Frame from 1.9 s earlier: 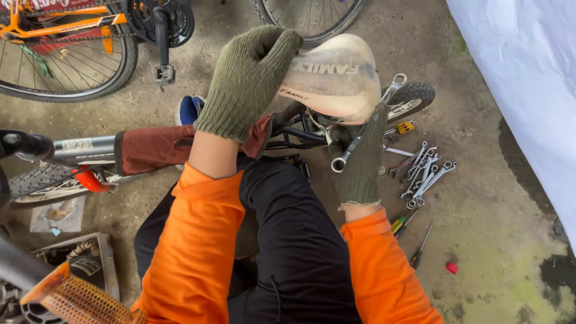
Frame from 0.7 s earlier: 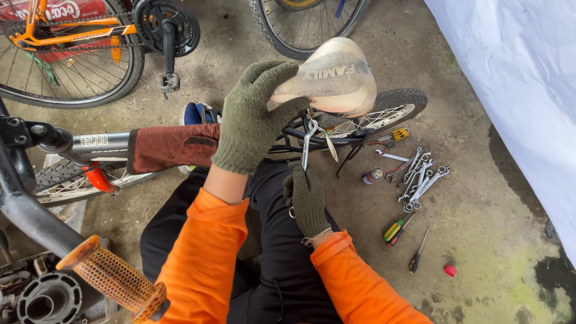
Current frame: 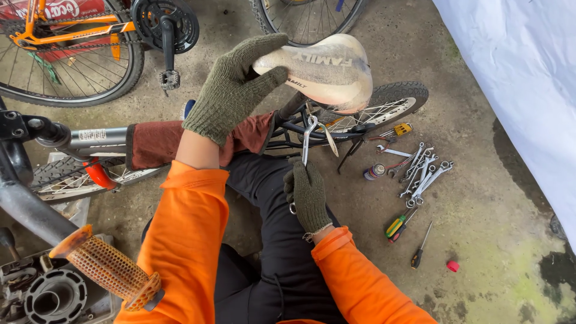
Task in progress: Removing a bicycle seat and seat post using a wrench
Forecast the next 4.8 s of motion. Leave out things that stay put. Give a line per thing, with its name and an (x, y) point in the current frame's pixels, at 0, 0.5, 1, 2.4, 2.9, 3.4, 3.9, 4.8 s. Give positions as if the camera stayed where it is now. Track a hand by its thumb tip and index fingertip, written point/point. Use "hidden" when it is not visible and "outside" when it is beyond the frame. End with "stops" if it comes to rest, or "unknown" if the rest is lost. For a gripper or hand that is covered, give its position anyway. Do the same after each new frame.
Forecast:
beige bicycle seat with metal post: (322, 72) (321, 74) (321, 74) (322, 77) (333, 67) (336, 63) (338, 61) (331, 172)
silver offset ring wrench: (304, 162) (299, 165) (362, 147) (381, 104) (396, 94) (398, 91) (403, 87) (357, 217)
left hand: (284, 80)/(284, 41) (277, 144)/(269, 126) (279, 119)/(265, 95) (307, 69)/(291, 43) (312, 66)/(300, 48) (307, 48)/(301, 24) (317, 53)/(299, 20) (286, 228)/(283, 192)
right hand: (298, 166)/(290, 164) (294, 168)/(285, 168) (351, 149)/(342, 145) (379, 95)/(361, 95) (393, 83)/(370, 89) (394, 81)/(373, 85) (396, 85)/(378, 86) (358, 184)/(353, 178)

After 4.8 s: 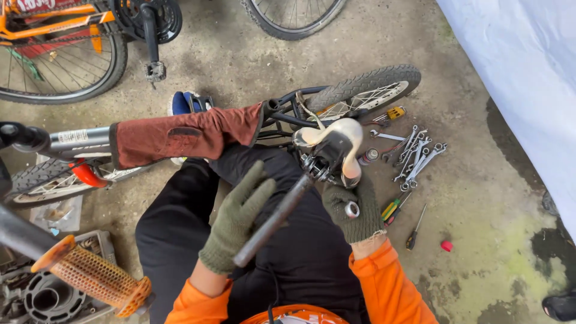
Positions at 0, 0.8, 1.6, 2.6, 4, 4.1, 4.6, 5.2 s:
beige bicycle seat with metal post: (324, 160) (281, 202) (292, 209) (300, 214) (289, 210) (288, 211) (288, 207) (283, 194)
silver offset ring wrench: (351, 205) (350, 209) (330, 233) (334, 236) (315, 239) (314, 242) (316, 230) (304, 234)
left hand: (277, 220)/(272, 184) (271, 184)/(272, 185) (290, 200)/(294, 192) (310, 196)/(307, 193) (278, 151)/(279, 166) (274, 147)/(276, 166) (271, 137)/(271, 140) (274, 175)/(277, 169)
right hand: (351, 172)/(346, 166) (349, 220)/(339, 213) (335, 255)/(326, 224) (337, 252)/(329, 220) (345, 304)/(323, 289) (341, 303)/(320, 293) (349, 259)/(333, 270) (288, 252)/(292, 233)

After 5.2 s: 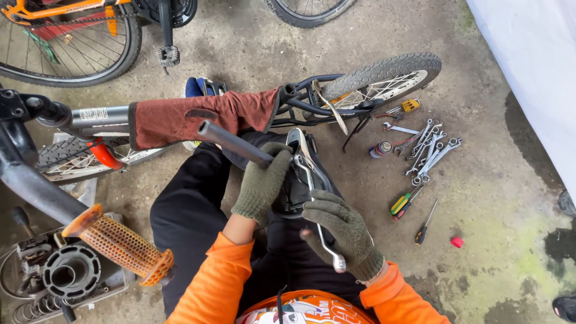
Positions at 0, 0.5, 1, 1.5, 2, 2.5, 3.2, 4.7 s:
beige bicycle seat with metal post: (295, 178) (303, 178) (309, 179) (317, 180) (321, 182) (322, 182) (317, 159) (320, 183)
silver offset ring wrench: (318, 214) (337, 209) (403, 181) (377, 138) (350, 130) (340, 128) (329, 125) (326, 131)
left hand: (288, 158)/(291, 153) (300, 155)/(301, 152) (310, 174)/(306, 160) (318, 187)/(318, 160) (324, 190)/(321, 157) (319, 198)/(323, 157) (360, 210)/(353, 202) (296, 160)/(296, 182)
right hand: (301, 231)/(306, 212) (321, 219)/(314, 212) (430, 157)/(406, 148) (393, 100)/(376, 100) (356, 88)/(352, 100) (334, 87)/(334, 98) (337, 77)/(321, 88) (344, 79)/(336, 97)

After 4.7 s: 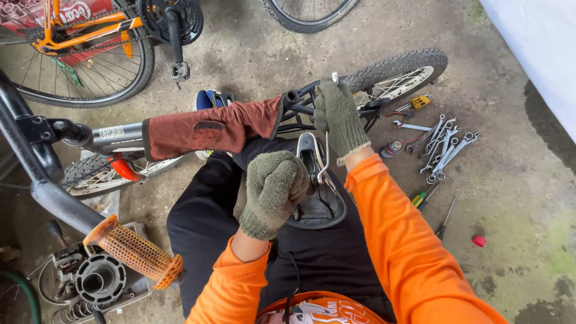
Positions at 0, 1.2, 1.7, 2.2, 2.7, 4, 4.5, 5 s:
beige bicycle seat with metal post: (314, 185) (298, 186) (301, 187) (310, 186) (322, 189) (314, 222) (303, 211) (293, 205)
silver offset ring wrench: (328, 133) (339, 121) (337, 119) (329, 125) (331, 124) hidden (321, 153) (318, 173)
left hand: (289, 164)/(291, 186) (195, 157)/(204, 173) (217, 154)/(221, 172) (295, 161)/(294, 181) (314, 153)/(312, 161) (327, 134)/(327, 149) (316, 117)/(308, 147) (308, 97)/(309, 119)
right hand: (340, 81)/(334, 99) (331, 99)/(330, 105) (328, 97)/(319, 115) (322, 103)/(317, 116) (334, 92)/(319, 108) (315, 58)/(306, 82) (335, 72)/(324, 95) (376, 137)/(352, 152)

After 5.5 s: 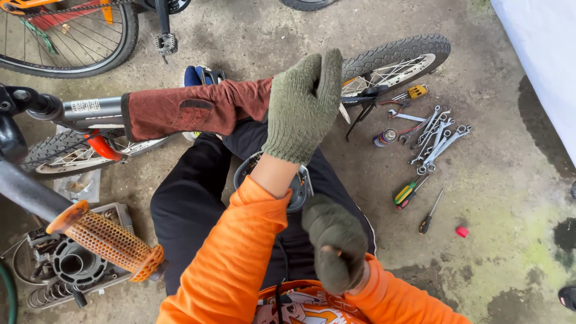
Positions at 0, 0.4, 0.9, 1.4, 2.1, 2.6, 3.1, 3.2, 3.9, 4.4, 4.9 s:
beige bicycle seat with metal post: (295, 187) (301, 188) (298, 182) (301, 199) (303, 206) (305, 206) (299, 203) (300, 201) (299, 184) stops
silver offset ring wrench: (311, 193) (328, 185) (383, 200) (360, 148) (335, 146) (331, 150) (336, 149) (329, 153) (310, 216) (374, 181) (365, 147)
left hand: (334, 59)/(322, 92) (317, 59)/(319, 89) (272, 80)/(284, 107) (304, 116)/(312, 143) (309, 127)/(315, 153) (310, 136)/(309, 157) (323, 100)/(317, 136) (314, 91)/(312, 116) (313, 57)/(317, 81) (318, 76)/(324, 105) (304, 89)/(313, 111)
right hand: (341, 225)/(336, 229) (365, 229)/(367, 247) (477, 204)/(453, 212) (407, 88)/(401, 95) (361, 79)/(359, 92) (351, 83)/(354, 98) (365, 63)/(359, 78) (359, 73)/(352, 84) (332, 235)/(325, 242) (461, 159)/(442, 149) (424, 102)/(416, 105)

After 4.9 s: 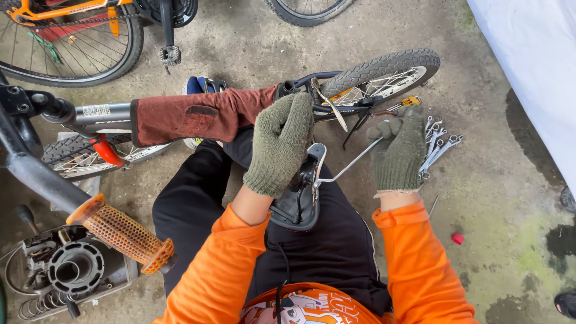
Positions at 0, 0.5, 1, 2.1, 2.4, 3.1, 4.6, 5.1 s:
silver offset ring wrench: (362, 155) (342, 153) (336, 164) (322, 219) (356, 200) (351, 154) (317, 218) (370, 166)
left hand: (308, 99)/(315, 120) (317, 117)/(322, 134) (315, 115)/(321, 142) (312, 72)/(320, 91) (311, 84)/(318, 110) (316, 108)/(317, 135) (307, 80)/(315, 100) (313, 98)/(319, 110)
right hand: (416, 112)/(409, 116) (372, 107)/(368, 111) (371, 124)/(367, 138) (388, 234)/(365, 251) (426, 181)/(410, 181) (398, 118)/(391, 120) (323, 280)/(324, 277) (443, 133)/(431, 126)

